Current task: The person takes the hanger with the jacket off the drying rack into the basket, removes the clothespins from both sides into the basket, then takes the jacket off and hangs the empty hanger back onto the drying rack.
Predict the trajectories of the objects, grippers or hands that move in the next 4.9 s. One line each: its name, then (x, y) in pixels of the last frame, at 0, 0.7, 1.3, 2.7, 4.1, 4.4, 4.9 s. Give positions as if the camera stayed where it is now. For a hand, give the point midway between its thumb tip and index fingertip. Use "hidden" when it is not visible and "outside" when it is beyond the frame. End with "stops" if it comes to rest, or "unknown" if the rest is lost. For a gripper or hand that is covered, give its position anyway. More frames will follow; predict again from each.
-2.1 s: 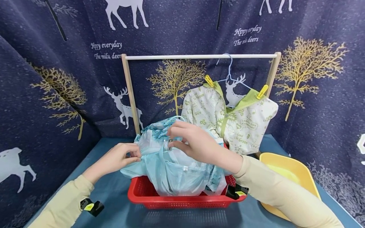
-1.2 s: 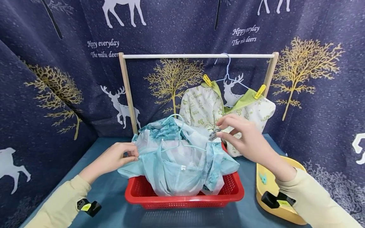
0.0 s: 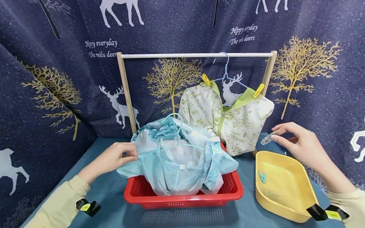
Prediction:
gray clothespin: (267, 139) (276, 144) (274, 146) (265, 176) hidden hidden hidden
right hand: (274, 137) (281, 141) (282, 136) (251, 123) (203, 126) (194, 132) (188, 143)

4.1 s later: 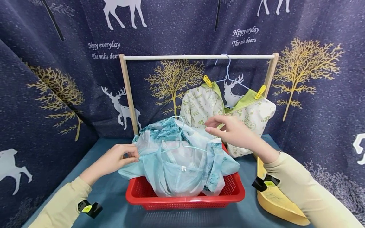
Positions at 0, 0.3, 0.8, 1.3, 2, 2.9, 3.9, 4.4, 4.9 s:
mint green wire hanger: (181, 141) (182, 140) (181, 140) (181, 141) (182, 142) (184, 140) (186, 141) (189, 139) (194, 138)
right hand: (205, 128) (196, 133) (190, 145) (188, 148) (191, 149) (193, 148) (197, 149) (202, 147) (206, 144)

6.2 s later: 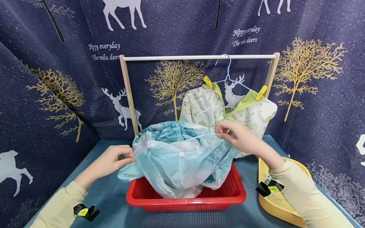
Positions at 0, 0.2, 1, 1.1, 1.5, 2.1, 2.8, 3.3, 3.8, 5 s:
mint green wire hanger: (202, 133) (204, 132) (206, 128) (206, 126) (207, 122) (206, 110) (202, 103) (200, 102) (195, 94) (181, 76)
left hand: (132, 163) (132, 163) (134, 167) (134, 168) (134, 170) (132, 170) (133, 171) stops
right hand: (217, 136) (219, 133) (221, 126) (222, 124) (224, 119) (228, 112) (224, 103) (221, 101) (215, 89) (196, 61)

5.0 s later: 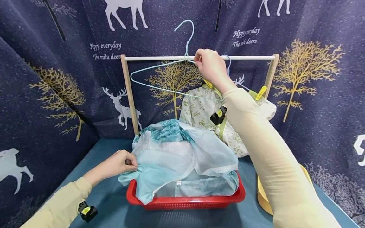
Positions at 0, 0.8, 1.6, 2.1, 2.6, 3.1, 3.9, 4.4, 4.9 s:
light blue jacket: (182, 162) (179, 161) (179, 161) (182, 161) (182, 160) (181, 161) (181, 161) (179, 161) (173, 163)
mint green wire hanger: (181, 76) (174, 81) (172, 96) stops
right hand: (197, 61) (184, 67) (179, 85) (197, 80) (209, 92) (216, 109) (222, 148) (217, 160) (208, 184)

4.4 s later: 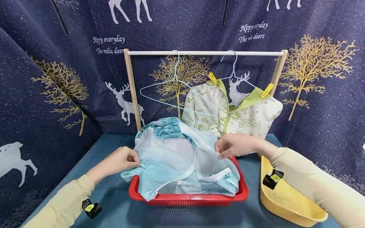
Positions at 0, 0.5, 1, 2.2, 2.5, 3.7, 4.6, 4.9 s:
light blue jacket: (182, 159) (176, 160) (171, 161) (170, 161) (170, 160) (171, 160) (171, 158) (174, 159)
left hand: (137, 167) (137, 167) (137, 166) (130, 140) (132, 143) (141, 145) (151, 123) (168, 139)
right hand: (221, 159) (211, 182) (194, 193) (191, 190) (193, 189) (197, 188) stops

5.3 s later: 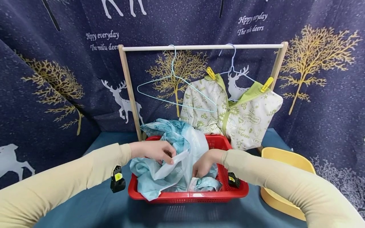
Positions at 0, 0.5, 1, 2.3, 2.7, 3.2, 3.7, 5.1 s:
light blue jacket: (178, 158) (181, 157) (183, 155) (184, 155) (183, 155) (182, 152) (182, 153) (182, 157)
left hand: (171, 164) (171, 183) (187, 179) (186, 180) (186, 180) (186, 180) (185, 181) (178, 181)
right hand: (197, 184) (198, 181) (196, 182) (173, 130) (176, 128) (179, 121) (189, 133) (193, 176)

